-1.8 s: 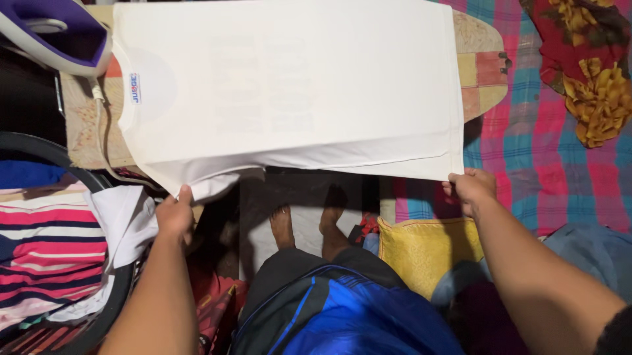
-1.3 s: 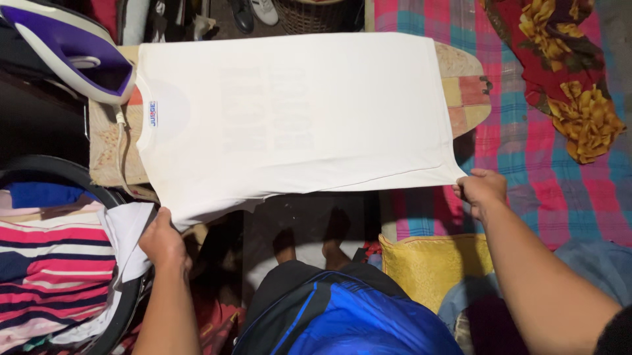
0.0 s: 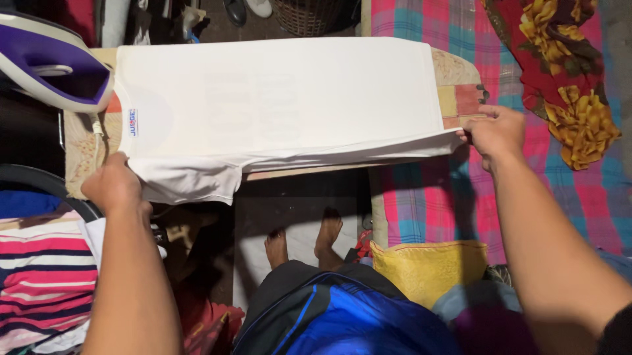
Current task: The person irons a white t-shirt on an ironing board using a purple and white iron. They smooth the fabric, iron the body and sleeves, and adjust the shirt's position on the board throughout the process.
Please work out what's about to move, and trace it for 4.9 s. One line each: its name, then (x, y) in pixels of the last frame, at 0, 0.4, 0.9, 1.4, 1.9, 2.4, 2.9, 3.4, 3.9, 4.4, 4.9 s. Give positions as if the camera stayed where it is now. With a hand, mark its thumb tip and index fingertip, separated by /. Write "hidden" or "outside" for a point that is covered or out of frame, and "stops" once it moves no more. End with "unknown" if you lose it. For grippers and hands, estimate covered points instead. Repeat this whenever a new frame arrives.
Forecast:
white t-shirt: (281, 106) (273, 106) (292, 118) (303, 121) (288, 134) (284, 134) (282, 135) (278, 143) (291, 138) (291, 138) (305, 130)
left hand: (123, 154)/(127, 161) (124, 147)/(129, 158) (118, 220)/(109, 220) (211, 226)/(214, 220) (217, 225)/(216, 223) (197, 228)/(207, 221) (164, 141)/(165, 146) (177, 137)/(178, 135) (163, 203)/(142, 190) (244, 195)/(247, 179) (319, 201)/(325, 186)
right hand: (468, 123)/(478, 108) (439, 112)/(446, 99) (427, 132)/(429, 119) (338, 200)/(335, 194) (304, 209)/(292, 193) (306, 213)/(289, 193) (307, 217)/(293, 192) (306, 219)/(296, 192) (290, 214)/(274, 193) (414, 170)/(412, 160) (431, 138)/(430, 131)

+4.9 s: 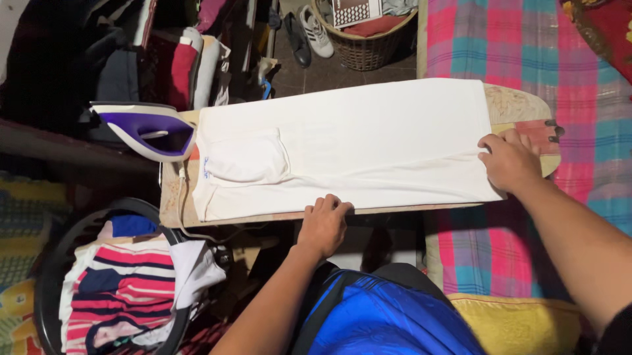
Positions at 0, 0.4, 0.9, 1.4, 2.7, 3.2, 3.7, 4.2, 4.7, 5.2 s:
white t-shirt: (346, 151) (346, 152) (347, 148) (343, 147) (333, 161) stops
purple and white iron: (148, 131) (148, 131) (148, 131) (148, 131) (148, 131) (148, 131) (148, 131) (148, 131) (139, 138) (119, 141)
left hand: (343, 224)/(349, 210) (343, 226)/(350, 209) (359, 222)/(367, 209) (336, 221)/(341, 208) outside outside unknown
right hand: (479, 156)/(480, 148) (487, 157)/(491, 153) (447, 194)/(444, 183) (484, 193)/(482, 182) (268, 222)/(271, 219) (272, 225)/(275, 219) (270, 226)/(271, 219) (268, 231)/(265, 223) (280, 241)/(277, 231) (282, 244)/(281, 235)

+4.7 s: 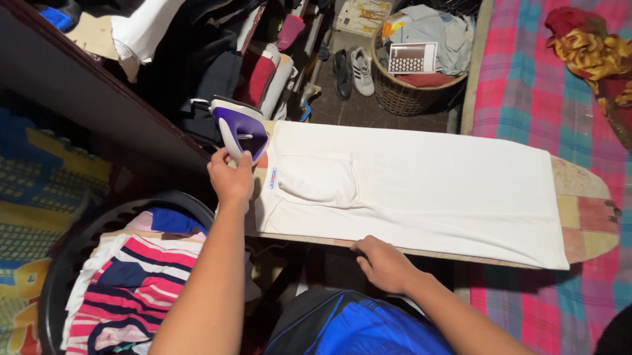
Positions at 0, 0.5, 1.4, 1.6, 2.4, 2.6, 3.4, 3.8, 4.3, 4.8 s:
purple and white iron: (241, 133) (235, 132) (296, 228) (328, 223) (375, 251) (367, 252) (343, 255) (328, 252) (314, 254) (318, 254)
left hand: (247, 154)/(229, 150) (240, 145)/(228, 144) (314, 235)/(300, 237) (347, 229)/(336, 233) (289, 235)/(290, 233) (276, 235)/(270, 227) (273, 233)/(273, 224) stops
right hand: (360, 260)/(354, 250) (364, 264)/(360, 255) (388, 275)/(377, 261) (387, 271)/(375, 249) (368, 248)/(365, 226) (360, 246)/(359, 229) (333, 251)/(335, 235) (313, 249)/(318, 234) (299, 251)/(305, 235) (299, 252)/(305, 236)

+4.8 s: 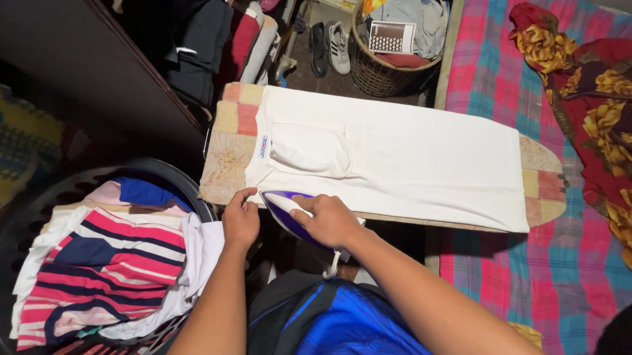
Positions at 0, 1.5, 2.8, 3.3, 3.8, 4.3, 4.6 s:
purple and white iron: (306, 219) (313, 215) (325, 217) (318, 211) (319, 212) (341, 222) (330, 219)
left hand: (251, 204)/(254, 192) (255, 202)/(258, 192) (259, 212)/(266, 194) (272, 206)/(272, 174) (270, 211)/(269, 174) (259, 219)/(268, 193) (259, 223)/(266, 200)
right hand: (290, 215)/(293, 201) (303, 208)/(307, 194) (318, 207)/(323, 196) (312, 198)/(318, 187) (311, 204)/(315, 191) (337, 214)/(340, 202) (324, 214)/(325, 201)

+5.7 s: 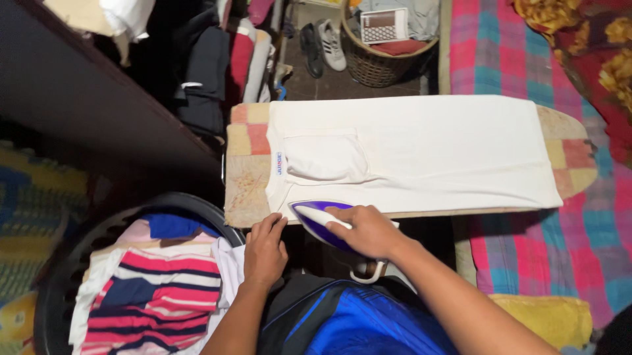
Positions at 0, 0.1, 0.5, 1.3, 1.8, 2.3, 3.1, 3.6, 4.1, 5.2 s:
purple and white iron: (336, 227) (349, 228) (364, 225) (406, 223) (429, 216) (425, 208) (440, 209) (410, 202) (419, 201) (458, 213)
left hand: (280, 244)/(284, 219) (278, 244)/(282, 220) (287, 229)/(289, 219) (292, 215)/(297, 199) (307, 208)/(314, 192) (380, 201)/(377, 168) (374, 204)/(372, 166) (367, 195)/(375, 167) (369, 195)/(376, 162) (376, 214)/(386, 191)
right hand: (330, 225)/(329, 211) (344, 222)/(343, 208) (357, 220)/(357, 207) (403, 214)/(406, 203) (429, 202)/(433, 194) (425, 197)/(427, 189) (440, 194)/(441, 186) (412, 187)/(415, 180) (419, 188)/(422, 182) (460, 196)/(463, 188)

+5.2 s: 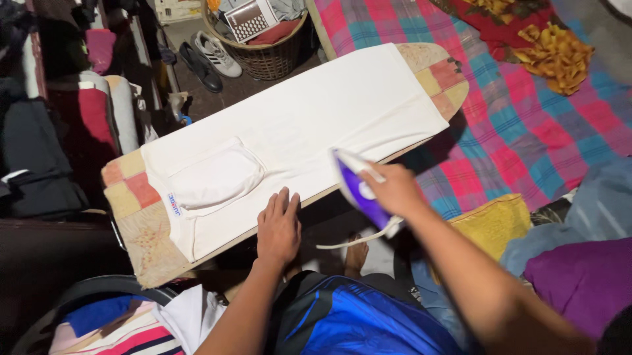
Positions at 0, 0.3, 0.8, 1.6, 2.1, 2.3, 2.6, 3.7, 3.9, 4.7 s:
purple and white iron: (367, 190) (393, 186) (292, 235) (282, 247) (310, 229) (295, 239) (348, 211) (445, 165) (458, 166) (442, 142)
left hand: (296, 221)/(296, 195) (286, 241)/(283, 208) (240, 286)/(222, 251) (245, 272)/(231, 245) (222, 287)/(208, 260) (239, 275)/(227, 249) (293, 247)/(293, 215) (331, 208)/(331, 179) (328, 204)/(329, 186) (325, 201)/(322, 171)
right hand: (361, 174)/(364, 162) (387, 170)/(388, 160) (282, 226)/(285, 211) (270, 242)/(271, 225) (297, 226)/(297, 210) (286, 233)/(286, 218) (338, 200)/(338, 186) (447, 148)/(443, 142) (455, 146)/(454, 139) (440, 119)/(434, 119)

